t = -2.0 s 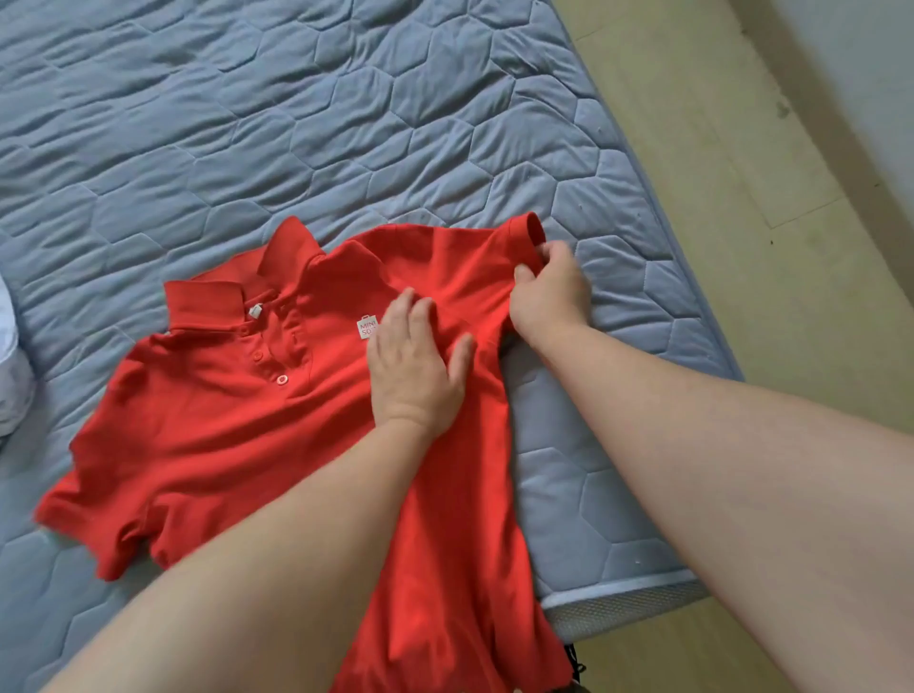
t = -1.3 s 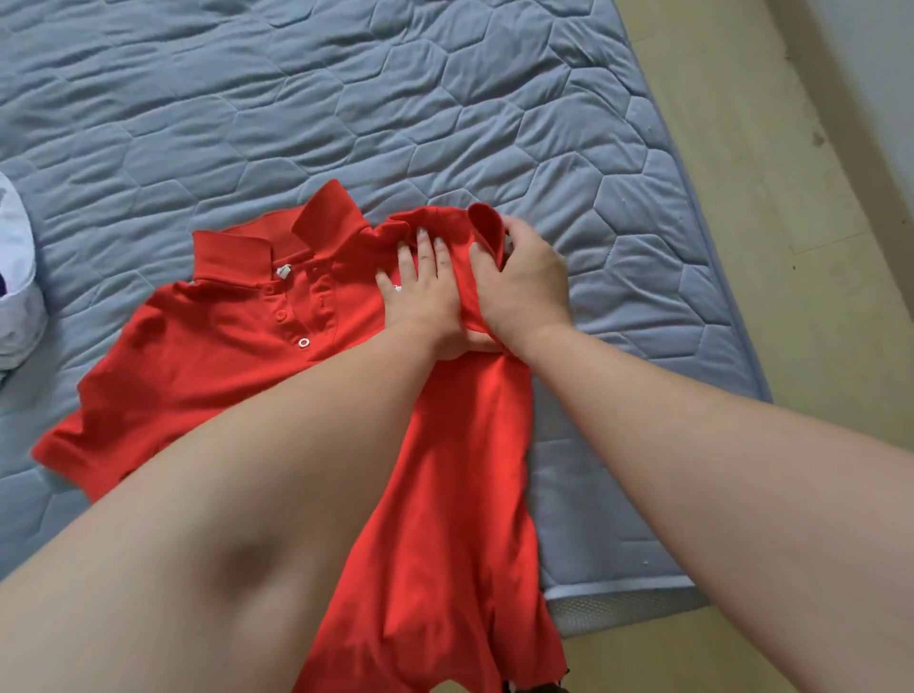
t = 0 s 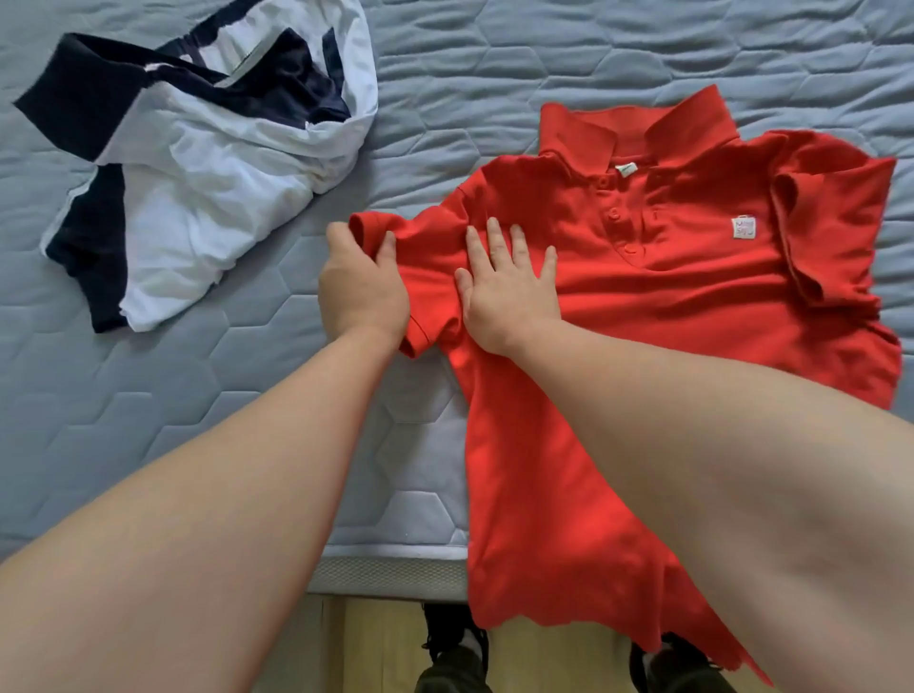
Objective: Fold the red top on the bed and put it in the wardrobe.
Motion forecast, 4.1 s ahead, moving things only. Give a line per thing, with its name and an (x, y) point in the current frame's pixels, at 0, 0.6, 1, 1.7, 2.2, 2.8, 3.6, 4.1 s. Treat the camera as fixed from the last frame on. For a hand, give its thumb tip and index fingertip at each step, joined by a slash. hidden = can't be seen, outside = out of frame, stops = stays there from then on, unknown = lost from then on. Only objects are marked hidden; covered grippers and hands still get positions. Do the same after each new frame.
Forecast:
red polo shirt: (600, 393) (636, 399) (658, 383) (652, 386) (664, 325) (682, 435) (655, 442) (650, 455)
left hand: (376, 232)/(355, 242) (555, 317)/(544, 294) (541, 209)/(505, 182) (521, 216)/(508, 222) (496, 92)/(493, 84) (511, 345)/(516, 338) (566, 564)/(543, 500) (516, 609)/(532, 569)
right hand: (462, 269)/(475, 228) (630, 208)/(619, 218) (824, 180)/(821, 140) (795, 205)/(793, 167) (874, 59)/(849, 53) (848, 350)/(854, 308) (755, 593)/(763, 499) (771, 640)/(739, 602)

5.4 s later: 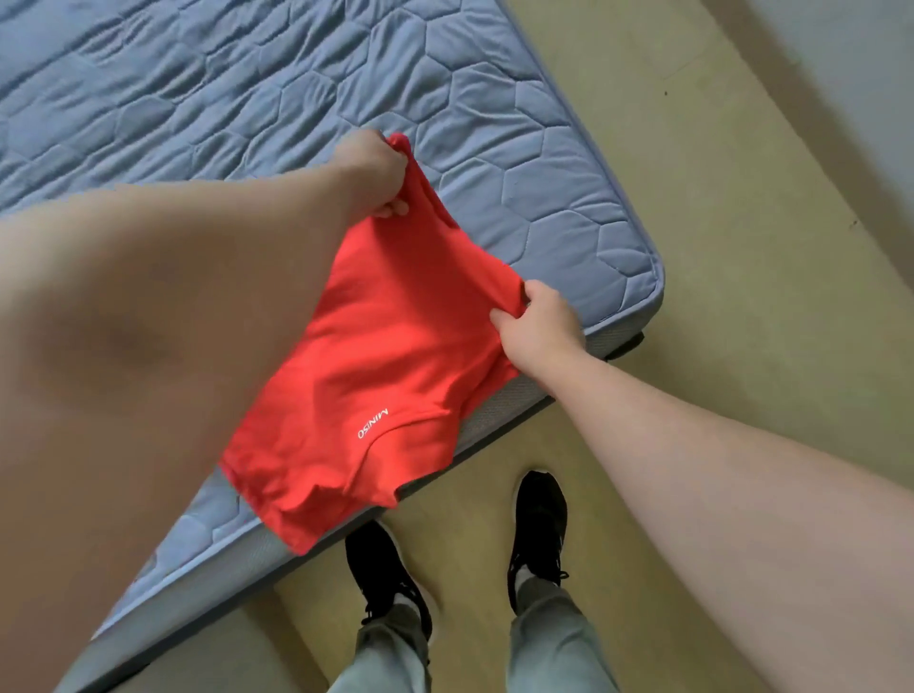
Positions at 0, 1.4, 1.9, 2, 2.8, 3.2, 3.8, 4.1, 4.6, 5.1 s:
red polo shirt: (386, 343) (301, 386) (281, 394) (283, 395) (259, 412) outside hidden hidden hidden hidden
left hand: (392, 151)/(398, 164) (287, 404)/(269, 349) (248, 439)/(225, 452) (273, 434)/(263, 439) (250, 456)/(264, 444) outside unknown
right hand: (492, 309)/(507, 310) (331, 440)/(356, 419) (319, 374)/(362, 344) (303, 365)/(357, 336) (303, 405)/(307, 404) (132, 574)/(206, 533) unknown

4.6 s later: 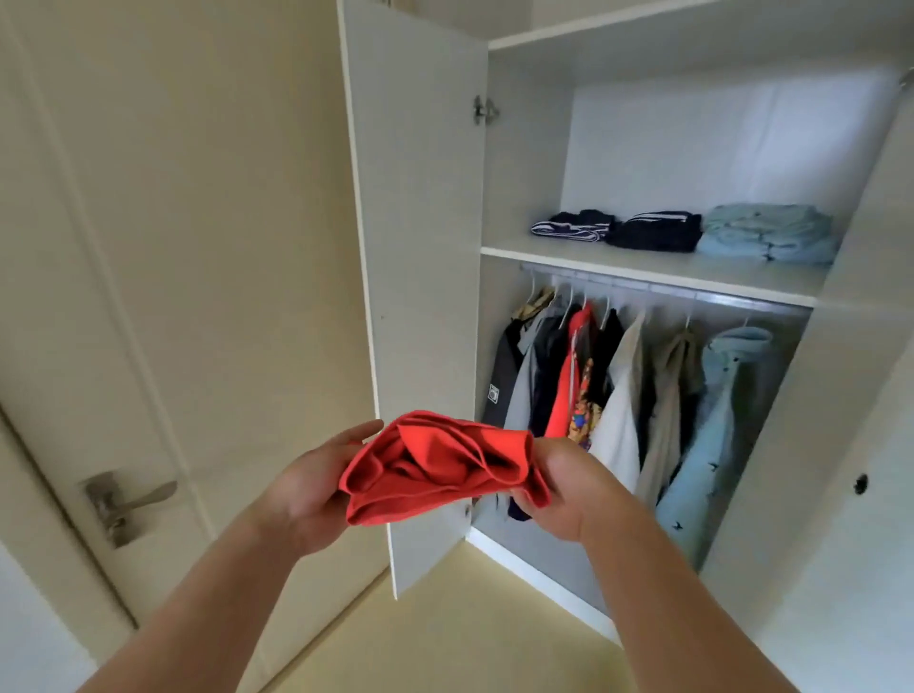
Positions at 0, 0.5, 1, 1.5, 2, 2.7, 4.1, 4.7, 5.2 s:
red polo shirt: (440, 464) (536, 258) (560, 183) (569, 235) (561, 251) (555, 239) (529, 237) (522, 241) (527, 235)
left hand: (371, 464)/(381, 435) (491, 264)/(510, 249) (530, 184)/(543, 174) (551, 219)/(549, 221) (564, 242)/(560, 237) (563, 235)/(569, 234) (508, 236)/(526, 217) (510, 240)/(517, 235) (519, 240)/(524, 230)
right hand: (507, 475)/(503, 471) (587, 252)/(571, 244) (612, 167)/(592, 165) (612, 219)/(613, 222) (589, 221)/(608, 234) (588, 211)/(591, 205) (528, 219)/(526, 222) (524, 218)/(530, 228) (539, 223)/(541, 231)

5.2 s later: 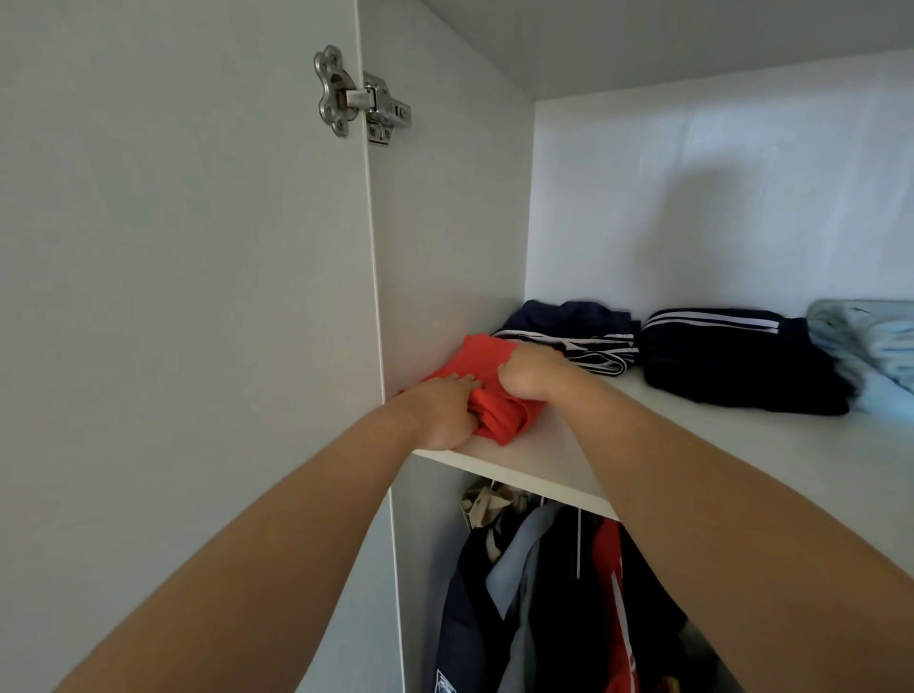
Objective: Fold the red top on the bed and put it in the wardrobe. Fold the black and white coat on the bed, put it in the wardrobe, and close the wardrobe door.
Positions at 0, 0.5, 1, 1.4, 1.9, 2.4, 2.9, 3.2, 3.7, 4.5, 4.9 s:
red polo shirt: (486, 389) (523, 387) hidden hidden hidden hidden hidden hidden hidden hidden hidden
left hand: (471, 410)/(477, 375) (483, 376)/(521, 348) outside unknown
right hand: (509, 362)/(512, 372) (609, 336)/(623, 377) outside unknown

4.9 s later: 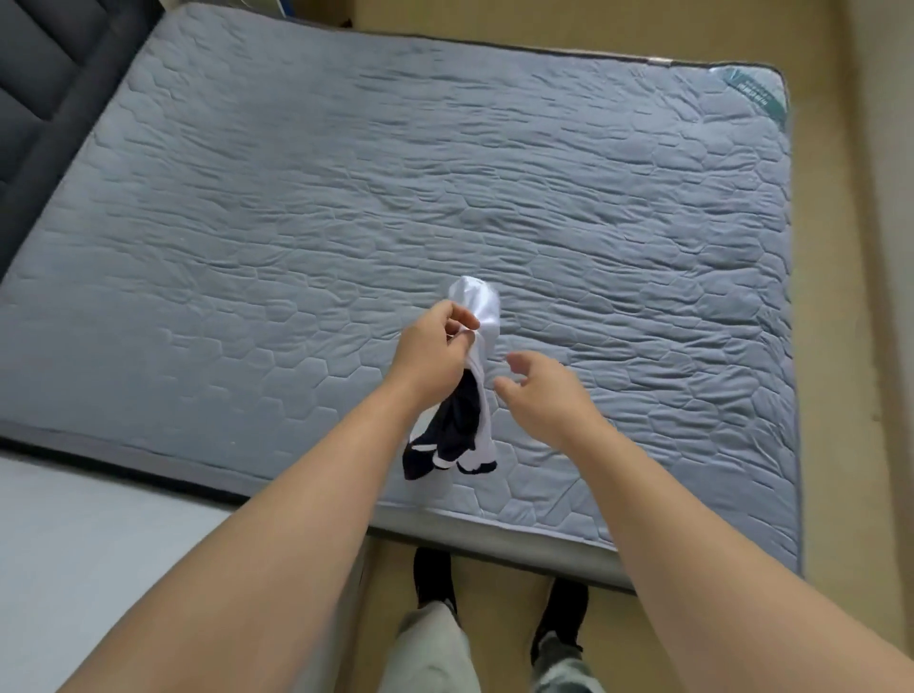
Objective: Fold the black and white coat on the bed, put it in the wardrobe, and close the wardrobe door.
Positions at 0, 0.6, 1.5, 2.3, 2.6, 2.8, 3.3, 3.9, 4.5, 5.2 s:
black and white zip jacket: (457, 400) (649, 474) (814, 379) (747, 456) (800, 450) (839, 439) (842, 317) (647, 323) (862, 292) (784, 335)
left hand: (466, 329)/(476, 328) (867, 333)/(804, 288) (779, 50)/(786, 107) (679, 381)/(576, 432) (844, 541)/(788, 495) outside unknown
right hand: (498, 377)/(505, 355) (870, 400)/(867, 445) outside unknown

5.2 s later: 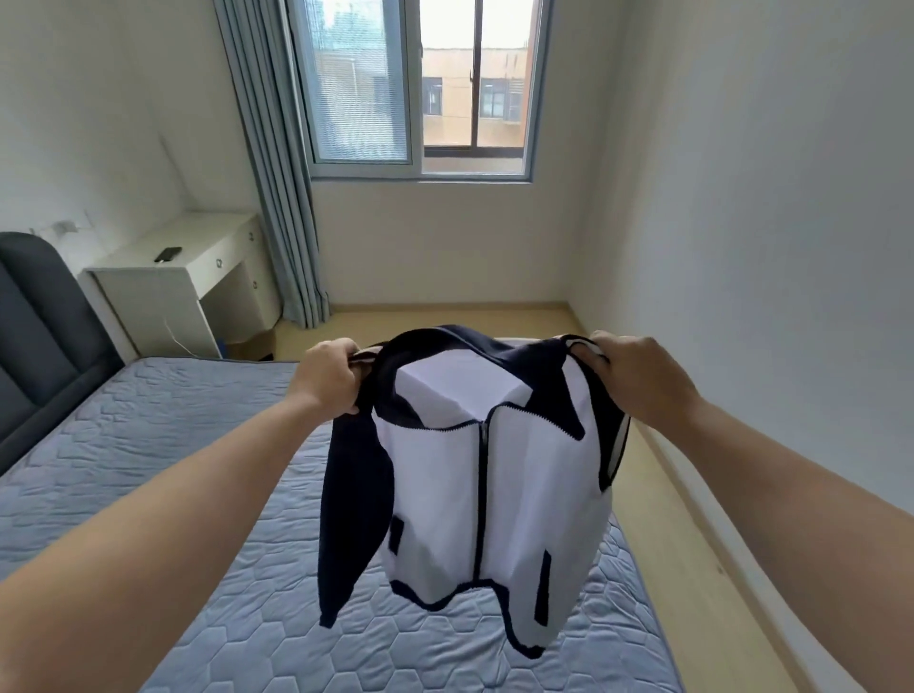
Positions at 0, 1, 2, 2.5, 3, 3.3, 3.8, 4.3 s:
black and white zip jacket: (478, 479) (467, 519) (442, 642) (439, 649) (442, 657) (443, 657) (444, 655) (444, 646)
left hand: (358, 362)/(359, 373) (346, 413)/(340, 427) (357, 565)/(338, 571) (382, 560)/(364, 571) (409, 564)/(393, 548) (409, 558)/(389, 566) (401, 546)/(395, 546) (415, 528)/(416, 526)
right hand: (579, 342)/(592, 360) (556, 440)/(575, 449) (508, 545)/(531, 550) (488, 549)/(501, 555) (481, 552)/(496, 548) (476, 567)/(482, 551) (490, 550)/(489, 547) (473, 533)/(470, 539)

